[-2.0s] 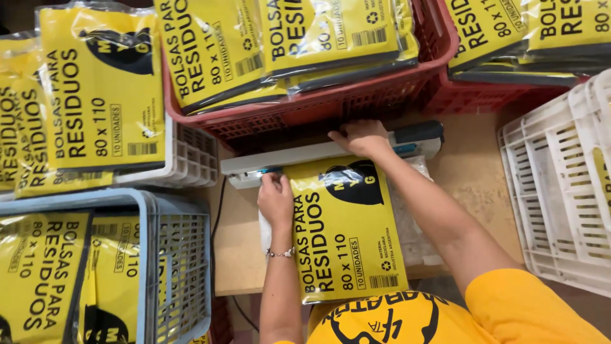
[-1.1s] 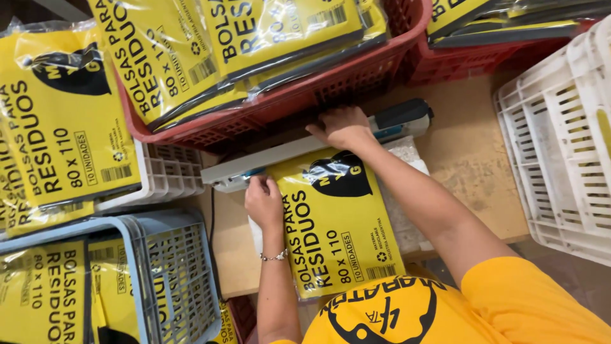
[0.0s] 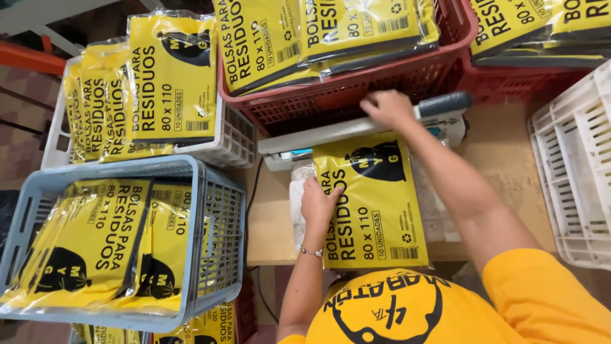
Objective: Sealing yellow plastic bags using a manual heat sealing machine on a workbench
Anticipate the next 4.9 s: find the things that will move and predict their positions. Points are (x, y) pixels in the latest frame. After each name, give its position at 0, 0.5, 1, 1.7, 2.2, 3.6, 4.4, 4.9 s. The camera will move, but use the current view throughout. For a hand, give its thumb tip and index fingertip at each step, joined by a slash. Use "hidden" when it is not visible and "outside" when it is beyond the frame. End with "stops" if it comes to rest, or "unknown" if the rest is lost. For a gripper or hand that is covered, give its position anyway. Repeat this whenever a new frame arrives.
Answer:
yellow pack of trash bags: (370, 201) (356, 203) (257, 152) (172, 86) stops
yellow pack of trash bags: (88, 241) (88, 241) (88, 241) (88, 241) (97, 235) (349, 201) (360, 208) (361, 209)
heat sealer lever with dark grip: (366, 125) (372, 108) stops
left hand: (342, 190)/(317, 182) (318, 205)/(315, 203) (174, 308)/(152, 298) (82, 263)/(78, 262) (42, 270)/(37, 274) (291, 192)/(297, 188) (307, 156)/(307, 163) (308, 159)/(303, 162)
right hand: (360, 108)/(370, 112) (384, 200)/(395, 175) (277, 166)/(276, 139) (180, 159)/(176, 156) (287, 174)/(283, 175) (370, 193)/(378, 179) (400, 150)/(399, 147) (402, 149)/(400, 149)

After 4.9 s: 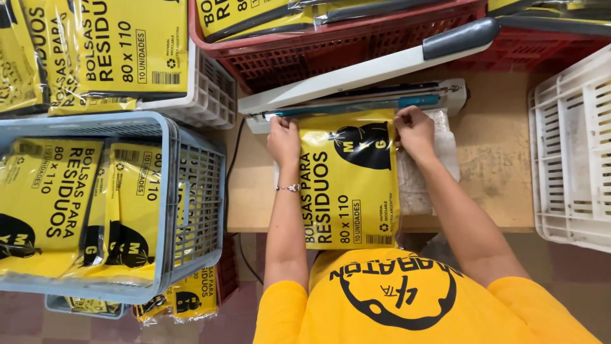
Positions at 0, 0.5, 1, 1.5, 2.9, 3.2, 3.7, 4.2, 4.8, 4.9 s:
heat sealer lever with dark grip: (370, 71) (370, 71) (370, 71) (364, 75) (368, 92) (369, 88) (368, 88) (362, 86) (360, 75) (360, 75)
left hand: (294, 124)/(289, 127) (292, 135)/(287, 133) (295, 128)/(298, 120) (294, 127)/(294, 119) (271, 197)/(268, 198) (243, 205)/(247, 209) (282, 168)/(276, 172) (316, 155)/(291, 150) (318, 157)/(312, 154) (312, 165)/(306, 161)
right hand: (397, 119)/(395, 118) (397, 117)/(398, 115) (398, 113)/(399, 109) (361, 59)/(357, 62) (347, 71)/(362, 78) (347, 73)/(358, 78) (347, 69)/(360, 72) (351, 64)/(359, 62) (384, 159)/(401, 139) (380, 173)/(400, 150)

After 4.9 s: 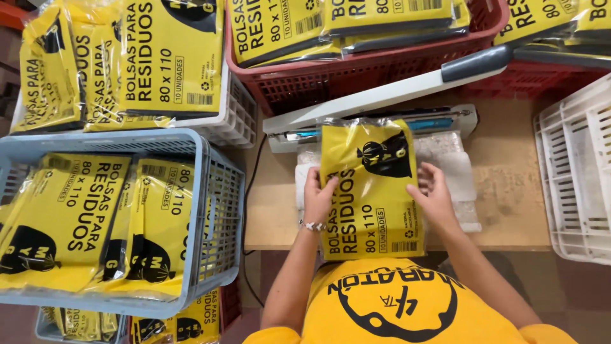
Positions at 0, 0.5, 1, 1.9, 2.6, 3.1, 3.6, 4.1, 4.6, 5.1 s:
yellow pack of trash bags: (370, 189) (325, 185) (294, 143) (166, 58) stops
yellow pack of trash bags: (65, 218) (65, 218) (65, 218) (65, 218) (13, 193) (264, 194) (341, 152) (366, 195) (361, 193) (363, 184)
left hand: (336, 180)/(330, 176) (236, 172)/(239, 171) (118, 259)/(121, 259) (110, 250)/(81, 232) outside (203, 188)/(206, 192) (291, 174)/(300, 143) (319, 173)/(319, 168) (312, 142)/(310, 146) (309, 137)/(306, 143)
right hand: (404, 188)/(422, 166) (355, 195)/(357, 192) (327, 155)/(326, 148) (247, 153)/(238, 154) (295, 190)/(287, 194) (331, 129)/(318, 124) (383, 143)/(388, 114) (405, 176)/(409, 162) (408, 132)/(412, 127) (408, 118)/(412, 112)

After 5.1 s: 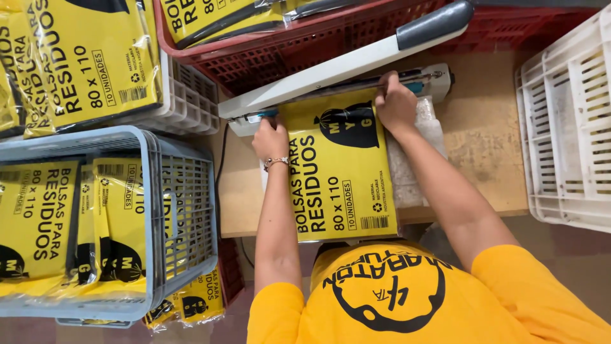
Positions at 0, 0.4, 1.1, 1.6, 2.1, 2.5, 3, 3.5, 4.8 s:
yellow pack of trash bags: (339, 164) (338, 169) (342, 174) (341, 175) (339, 176) (339, 175) (339, 172) (339, 172) (11, 37)
heat sealer lever with dark grip: (346, 64) (342, 68) (337, 90) (336, 95) (337, 97) (337, 97) (340, 87) (352, 58) (352, 58)
left hand: (277, 120)/(276, 126) (275, 119)/(275, 131) (279, 119)/(278, 128) (281, 119)/(278, 129) (280, 121)/(278, 130) (288, 127)/(280, 131) (308, 152)/(279, 145) (298, 159)/(288, 155) (94, 314)/(98, 309)
right hand: (380, 89)/(384, 82) (332, 45)/(336, 52) (329, 68)/(348, 70) (335, 69)/(350, 75) (335, 71)/(350, 76) (334, 69)/(350, 76) (332, 68)/(349, 73) (361, 89)/(350, 89) (44, 75)/(28, 39)

